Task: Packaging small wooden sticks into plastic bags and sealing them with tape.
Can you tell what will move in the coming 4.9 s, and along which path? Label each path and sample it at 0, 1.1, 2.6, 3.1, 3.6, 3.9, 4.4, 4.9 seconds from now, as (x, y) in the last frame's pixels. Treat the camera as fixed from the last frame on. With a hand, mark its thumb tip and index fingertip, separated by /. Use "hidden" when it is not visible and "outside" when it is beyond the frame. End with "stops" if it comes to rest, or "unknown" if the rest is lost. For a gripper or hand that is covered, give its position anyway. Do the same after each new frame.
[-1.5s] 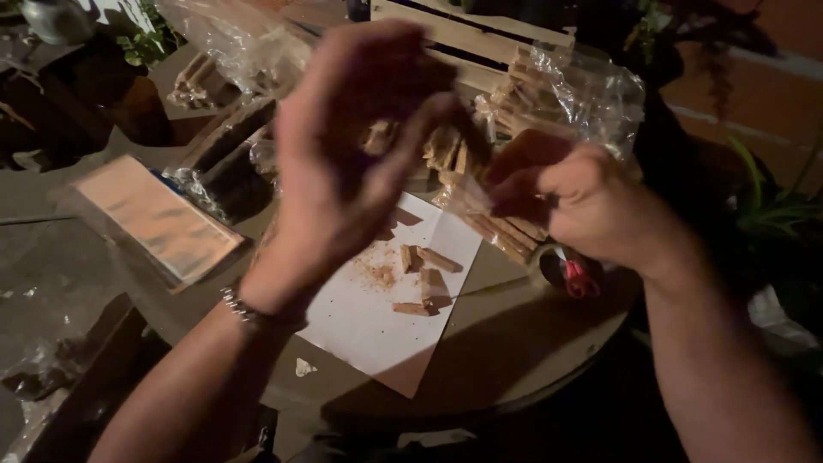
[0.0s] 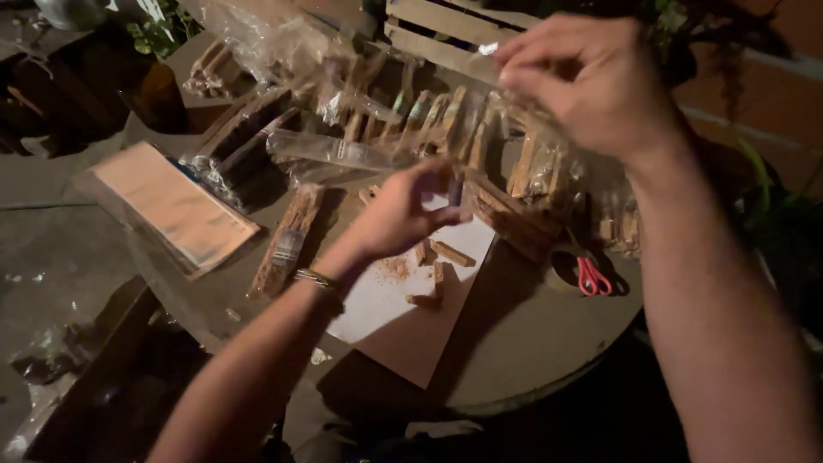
clear plastic bag: (473, 135) (519, 160) (497, 162) (465, 280) (447, 310) (423, 298) (433, 272) (400, 323)
long wooden stick: hidden (496, 209) hidden hidden hidden (396, 293) (429, 276) (349, 319)
medium wooden stick: (369, 198) (388, 206) (479, 210) hidden hidden hidden hidden (453, 321)
left hand: (465, 215)/(459, 175) (364, 218)/(363, 223) (480, 229)/(469, 231) (394, 317)/(401, 319) (383, 318)/(377, 293) (371, 298)/(360, 281) (401, 270)/(398, 238) (324, 310)/(332, 309)
right hand: (506, 68)/(505, 74) (566, 109)/(567, 104) (533, 107)/(534, 107) (550, 267)/(543, 258) (525, 321)/(517, 323) (527, 331)/(515, 328) (513, 337)/(511, 334) (483, 336)/(475, 337)

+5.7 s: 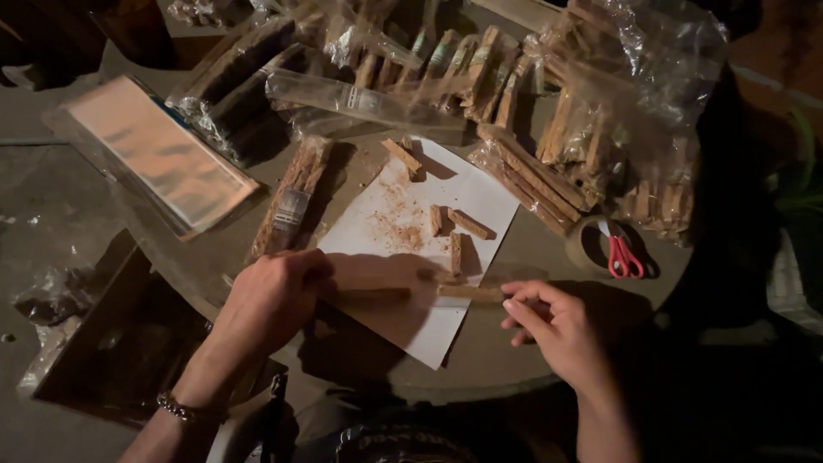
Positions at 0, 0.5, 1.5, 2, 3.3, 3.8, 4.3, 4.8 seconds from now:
clear plastic bag: (409, 295) (403, 291) (392, 281) (388, 278) (386, 288) (387, 286) (392, 276) (390, 272)
long wooden stick: (364, 296) (368, 294) (346, 281) (335, 275) (337, 279) hidden hidden hidden
medium wooden stick: (471, 293) (454, 296) (418, 288) (401, 284) (391, 293) hidden hidden hidden
short thick wooden stick: (455, 252) (455, 252) (464, 234) (544, 301) (471, 293) hidden hidden hidden
left hand: (322, 280)/(332, 285) (339, 274)/(335, 240) (380, 292)/(386, 289) (476, 299)/(482, 277) (466, 305)/(460, 282) (387, 298)/(383, 263) (356, 290)/(374, 266) (383, 289)/(382, 259)
right hand: (510, 306)/(508, 311) (512, 292)/(510, 294) (481, 235)/(463, 234) (550, 316)/(555, 284) (468, 303)/(473, 277) (483, 286)/(465, 264) (456, 300)/(459, 264) (483, 270)/(475, 236)

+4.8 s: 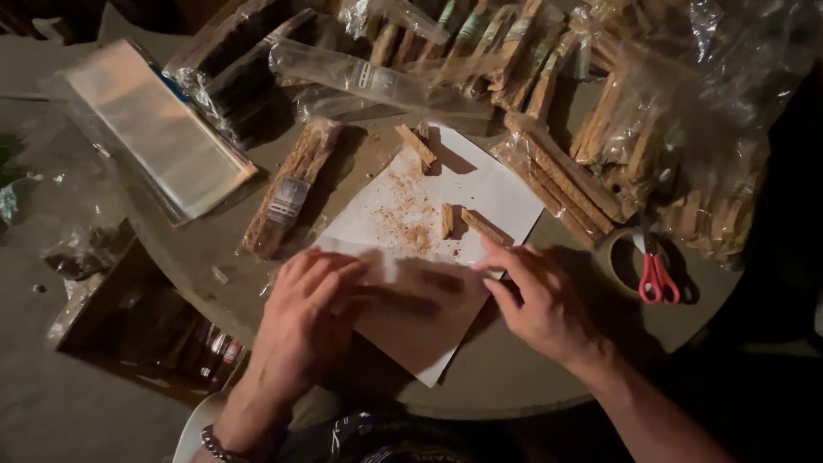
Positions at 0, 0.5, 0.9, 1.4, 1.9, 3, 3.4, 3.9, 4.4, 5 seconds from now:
clear plastic bag: (383, 283) (360, 280) (350, 287) (352, 287) (355, 288) (361, 291) (359, 294) (360, 292) (354, 281) (332, 282)
long wooden stick: hidden (298, 276) (302, 281) (298, 285) (310, 289) hidden hidden hidden hidden hidden
short thin wooden stick: (441, 279) (441, 279) (480, 272) (467, 307) (459, 282) (417, 290) (407, 284) (408, 283) (408, 281) (392, 284)
left hand: (375, 300)/(375, 269) (465, 315)/(456, 302) (428, 302)/(442, 294) (432, 314)/(439, 301) (441, 299)/(428, 261) (325, 321)/(329, 258) (345, 303)/(349, 260) (355, 307)/(350, 262) (306, 305)/(308, 255) (279, 297)/(293, 295)
right hand: (490, 283)/(483, 249) (466, 293)/(469, 237) (497, 284)/(501, 247) (491, 325)/(502, 275) (488, 300)/(488, 248) (450, 301)/(446, 267) (445, 303)/(437, 275) (452, 305)/(443, 275) (454, 311)/(448, 264) (435, 318)/(416, 262)

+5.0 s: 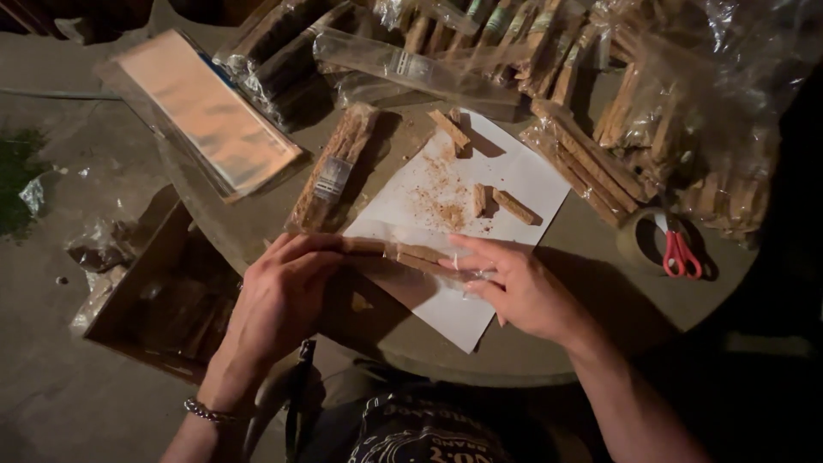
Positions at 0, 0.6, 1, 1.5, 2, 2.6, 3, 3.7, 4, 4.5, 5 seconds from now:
clear plastic bag: (379, 253) (394, 261) (409, 261) (415, 258) (418, 257) (410, 255) (404, 257) (416, 263) (407, 259) (405, 257) (412, 261)
short wooden stick: (514, 207) (514, 207) (516, 208) (540, 268) (524, 275) (484, 261) (507, 260) (552, 275) (541, 277) (518, 273) (505, 273)
left hand: (333, 265)/(345, 264) (381, 280)/(381, 253) (379, 291)/(380, 253) (407, 297)/(416, 274) (411, 291)/(414, 283) (407, 285)/(409, 281) (466, 303)/(460, 281) (494, 295)/(505, 271) (473, 275)/(469, 257) (478, 283)/(476, 261) (502, 288)/(493, 274)
right hand: (475, 289)/(455, 237) (477, 294)/(462, 241) (523, 227)/(526, 198) (552, 282)/(551, 251) (539, 286)/(542, 245) (498, 280)/(503, 236) (520, 280)/(527, 241) (565, 297)/(572, 259) (557, 297)/(563, 259) (537, 287)/(540, 250) (502, 280)/(504, 244)

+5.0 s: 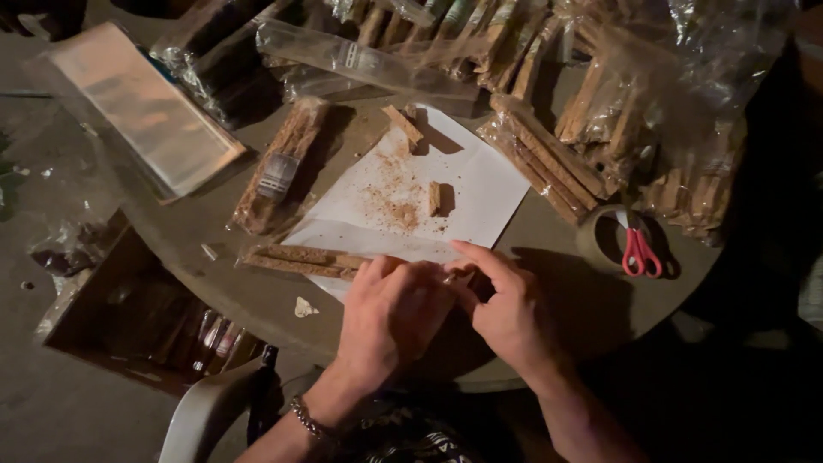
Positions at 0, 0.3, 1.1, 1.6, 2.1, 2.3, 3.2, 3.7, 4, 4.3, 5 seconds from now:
short wooden stick: (454, 274) (437, 271) (390, 265) (396, 257) hidden hidden (404, 260) (404, 261) (402, 261) (399, 262) (400, 268)
stubby wooden stick: (435, 198) (435, 198) (435, 198) (435, 198) (483, 207) (491, 264) (450, 248) (460, 252) (444, 246) (434, 251) (425, 255)
left hand: (447, 290)/(436, 275) (376, 294)/(384, 273) (261, 274)/(246, 242) (267, 265)/(242, 236) (379, 278)/(385, 242) (403, 272)/(414, 246) (341, 275)/(343, 263) stops
right hand: (452, 281)/(453, 243) (447, 286)/(444, 248) (436, 284)/(428, 250) (455, 209)/(467, 178) (483, 222)/(482, 204) (509, 270)/(494, 243) (462, 257)/(467, 222) (469, 261)/(474, 221) (455, 256)/(461, 221) (449, 263)/(455, 221) (437, 269)/(446, 232)

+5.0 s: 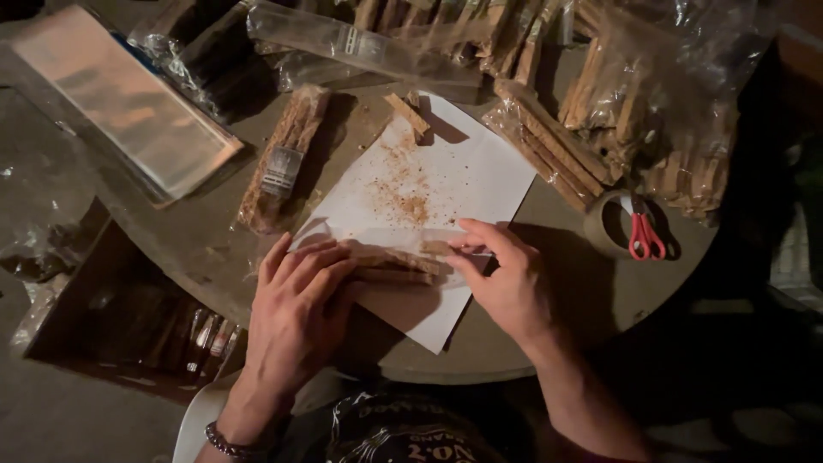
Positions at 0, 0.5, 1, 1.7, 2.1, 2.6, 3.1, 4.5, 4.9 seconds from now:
clear plastic bag: (383, 261) (382, 261) (378, 260) (364, 262) stops
stubby wooden stick: (438, 248) (428, 252) (417, 252) hidden hidden hidden hidden hidden hidden
slender wooden stick: (408, 113) (408, 113) (408, 113) (408, 113) (408, 113) (406, 112) (518, 227) (469, 256) (448, 252)
left hand: (358, 279)/(359, 263) (353, 282)/(353, 265) (351, 281)/(354, 267) (343, 277)/(336, 248) (314, 279)/(302, 241) (317, 267)/(304, 252) (303, 270)/(288, 256) stops
right hand: (451, 262)/(459, 224) (465, 270)/(489, 226) (439, 280)/(466, 223) (406, 296)/(406, 211) (416, 291)/(438, 218) (411, 130)/(433, 91) (538, 242)/(543, 225) (493, 265)/(495, 252) (474, 265)/(476, 245)

